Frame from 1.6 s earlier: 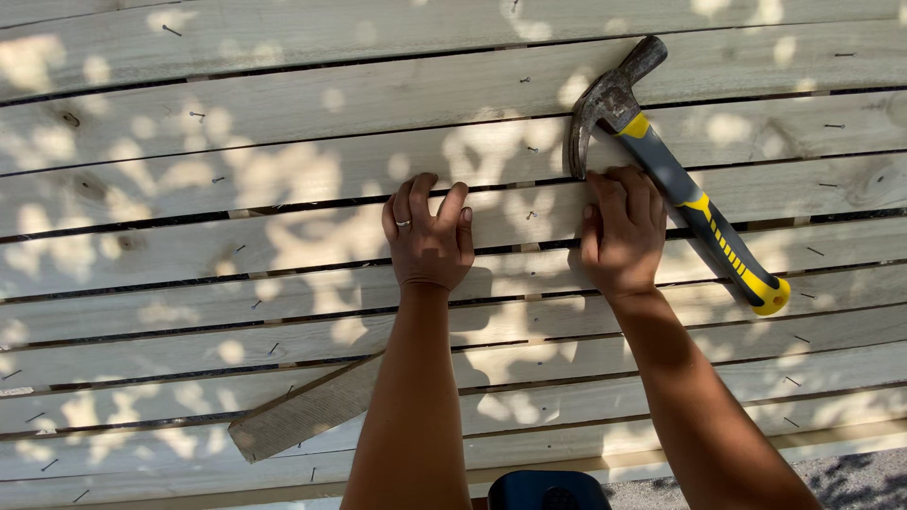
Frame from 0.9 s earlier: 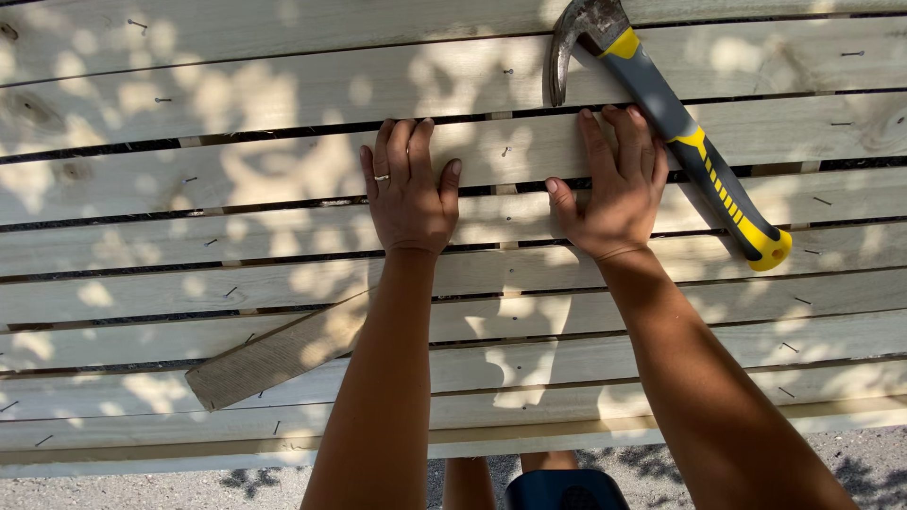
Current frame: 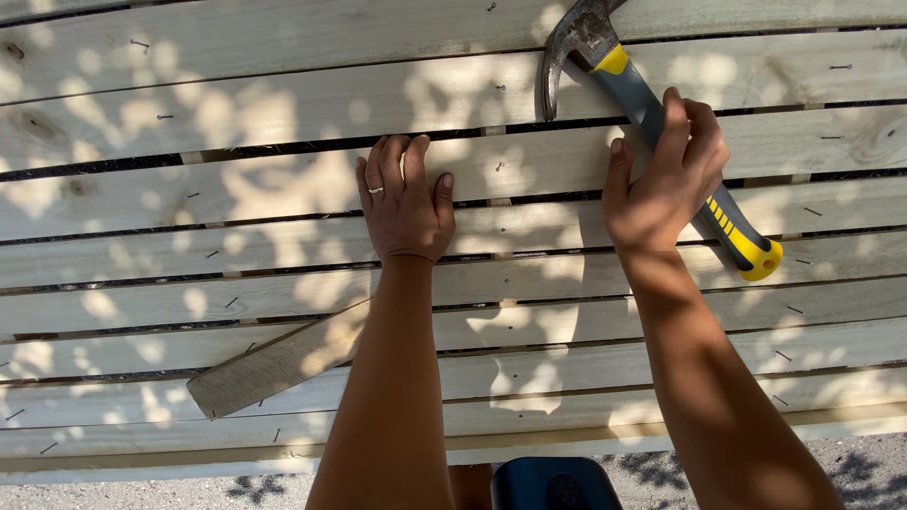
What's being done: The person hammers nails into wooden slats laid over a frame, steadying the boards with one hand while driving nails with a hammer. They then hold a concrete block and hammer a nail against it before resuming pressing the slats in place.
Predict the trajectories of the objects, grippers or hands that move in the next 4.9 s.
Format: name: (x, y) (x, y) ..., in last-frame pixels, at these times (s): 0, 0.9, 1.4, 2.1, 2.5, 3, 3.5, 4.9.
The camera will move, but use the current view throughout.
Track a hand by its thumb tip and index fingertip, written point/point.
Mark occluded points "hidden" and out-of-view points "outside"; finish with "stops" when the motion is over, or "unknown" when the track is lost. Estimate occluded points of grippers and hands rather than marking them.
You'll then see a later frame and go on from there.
claw hammer with yellow and grey handle: (645, 113) (596, 260) (667, 283) (631, 260) (624, 267) (621, 269) (698, 161) (720, 122)
left hand: (446, 176)/(422, 142) (449, 173)/(425, 136) (450, 171)/(425, 134) (483, 201)/(433, 141) stops
right hand: (619, 149)/(668, 101) (584, 289)/(596, 273) (642, 310)/(649, 285) (623, 292)/(640, 301) (610, 294)/(628, 306) (609, 298)/(622, 310) (679, 182)/(717, 174) (581, 181)/(619, 132)

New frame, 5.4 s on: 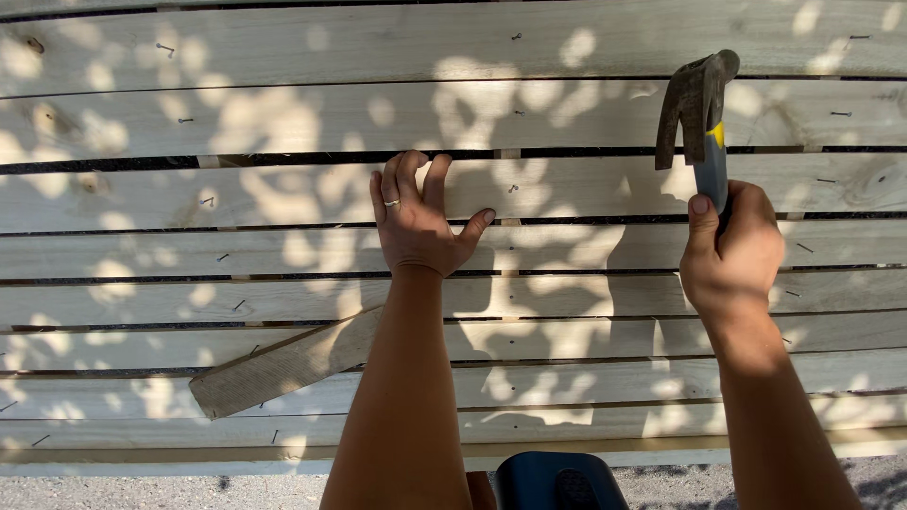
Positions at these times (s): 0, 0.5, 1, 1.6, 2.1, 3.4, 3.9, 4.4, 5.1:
claw hammer with yellow and grey handle: (709, 159) (549, 232) (584, 211) (577, 248) (577, 222) (761, 24) stops
left hand: (489, 217)/(444, 160) (490, 209)/(446, 156) (473, 196)/(448, 155) (464, 191)/(428, 129) (456, 192)/(428, 137) (468, 141)/(442, 88) (467, 143)/(439, 96) stops
right hand: (698, 203)/(713, 205) (553, 256)/(573, 249) (580, 256)/(589, 264) (567, 271)/(588, 261) (579, 257)/(601, 253) (554, 138)/(607, 85) stops

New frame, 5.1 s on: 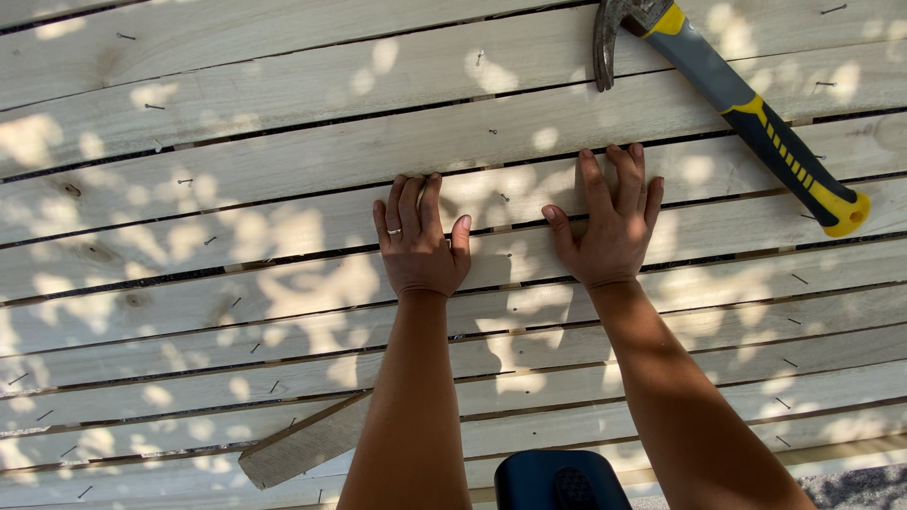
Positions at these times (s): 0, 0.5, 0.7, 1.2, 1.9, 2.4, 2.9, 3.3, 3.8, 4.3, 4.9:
claw hammer with yellow and grey handle: (723, 85) (723, 85) (723, 85) (723, 85) (693, 170) (573, 300) (576, 286) (574, 290) (595, 341) (575, 304) (561, 221)
left hand: (463, 216)/(432, 177) (464, 214)/(439, 174) (464, 213)/(440, 173) (464, 212)/(437, 173) (466, 211)/(438, 172) (467, 210)/(438, 170) (470, 207)/(444, 166) (472, 208)/(446, 165) (471, 206)/(445, 164) (472, 203)/(446, 162) (450, 205)/(429, 154)
right hand: (545, 203)/(585, 156) (543, 201)/(583, 155) (542, 201)/(582, 154) (637, 133)/(701, 83) (670, 208)/(665, 208) (566, 342)/(556, 345) (565, 331)/(552, 339) (564, 334)/(554, 345) (566, 379)/(554, 370) (550, 320)/(548, 322) (557, 265)/(548, 286)

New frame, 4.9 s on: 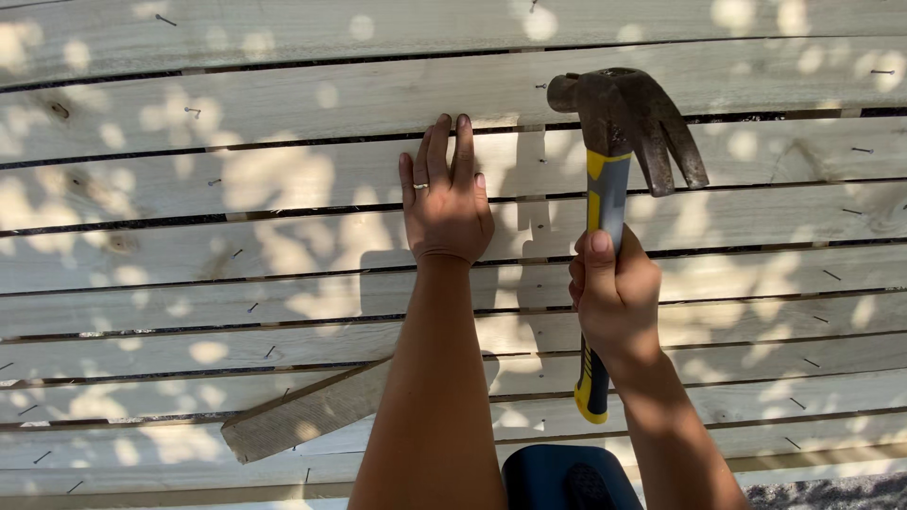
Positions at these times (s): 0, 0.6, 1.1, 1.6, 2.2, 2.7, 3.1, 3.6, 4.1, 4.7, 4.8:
claw hammer with yellow and grey handle: (607, 195) (637, 279) (717, 264) (643, 246) outside outside stops
left hand: (473, 178)/(457, 120) (476, 179)/(460, 120) (470, 178)/(456, 118) (468, 179)/(451, 118) (469, 184)/(454, 132) (472, 203)/(456, 149) (485, 137)/(477, 87) (502, 128)/(482, 82) (502, 123)/(484, 79) (507, 116)/(498, 76) (507, 116)/(498, 75)
right hand: (596, 242)/(578, 266) (598, 296)/(591, 302) (702, 342)/(649, 335) (629, 280)/(612, 280) (738, 33)/(772, 59) (573, 107)/(606, 53) (578, 114)/(597, 74) (570, 109)/(600, 71) (572, 104)/(601, 65) (556, 128)/(578, 74) (554, 125)/(579, 73)

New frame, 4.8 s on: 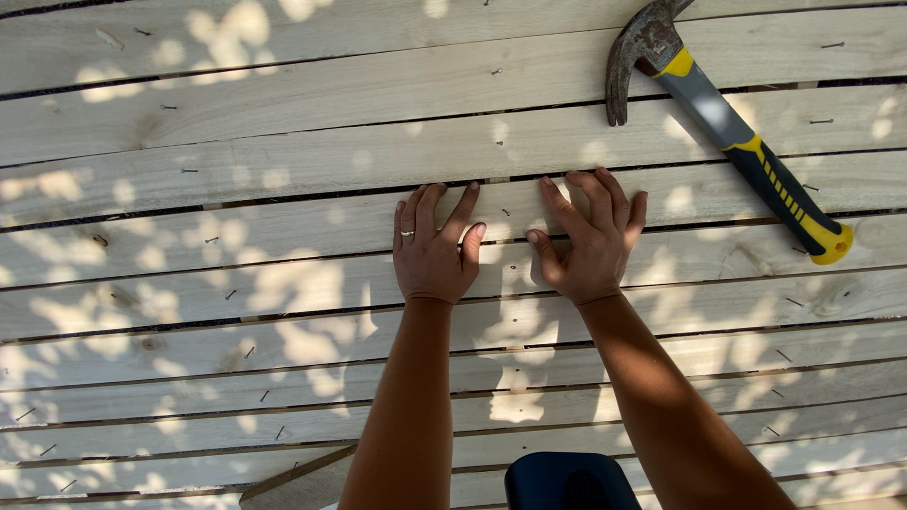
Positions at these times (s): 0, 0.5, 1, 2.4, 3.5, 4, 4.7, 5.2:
claw hammer with yellow and grey handle: (716, 116) (716, 116) (716, 104) (549, 280) (691, 85) (734, 57) stops
left hand: (483, 223)/(473, 188) (479, 222)/(459, 183) (479, 220)/(459, 181) (464, 216)/(449, 164) (459, 222)/(445, 171) (455, 231)/(441, 181) (467, 186)/(442, 141) (468, 191)/(440, 149)
right hand: (525, 230)/(544, 186) (537, 220)/(550, 181) (695, 115)/(734, 105) (551, 316)/(561, 313) (675, 127)/(701, 138) (537, 167)/(564, 116) (540, 176)/(564, 133) (538, 178)/(561, 137)

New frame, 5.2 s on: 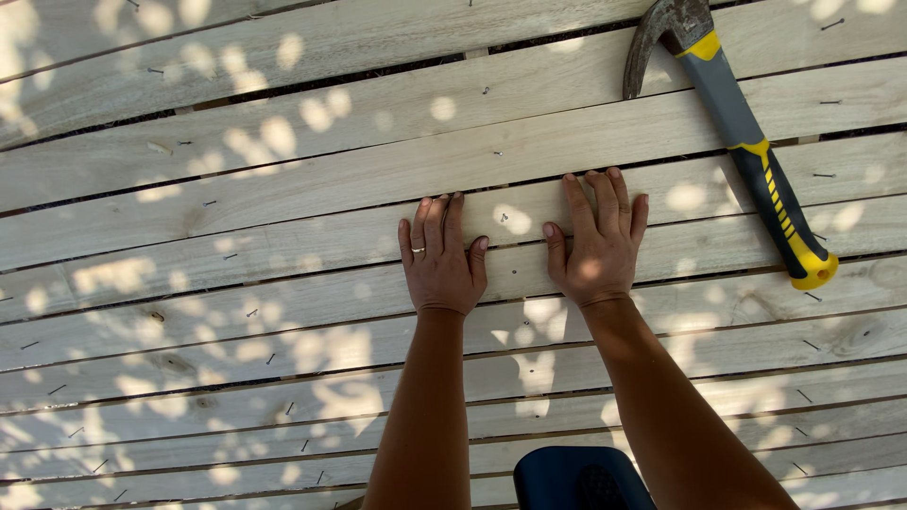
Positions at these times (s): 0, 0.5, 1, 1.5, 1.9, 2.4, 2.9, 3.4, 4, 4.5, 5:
claw hammer with yellow and grey handle: (731, 111) (731, 111) (731, 111) (731, 111) (731, 111) (731, 111) (731, 111) (731, 111) (722, 92) (581, 328) (540, 263)
right hand: (550, 220)/(570, 180) (550, 221)/(570, 179) (551, 221)/(571, 180) (551, 223)/(573, 182) (548, 223)/(565, 187) (546, 222)/(565, 187) (547, 224)/(564, 188) (554, 223)/(568, 187) (709, 117)/(744, 109) (570, 349)/(575, 340) (550, 286)/(572, 281)

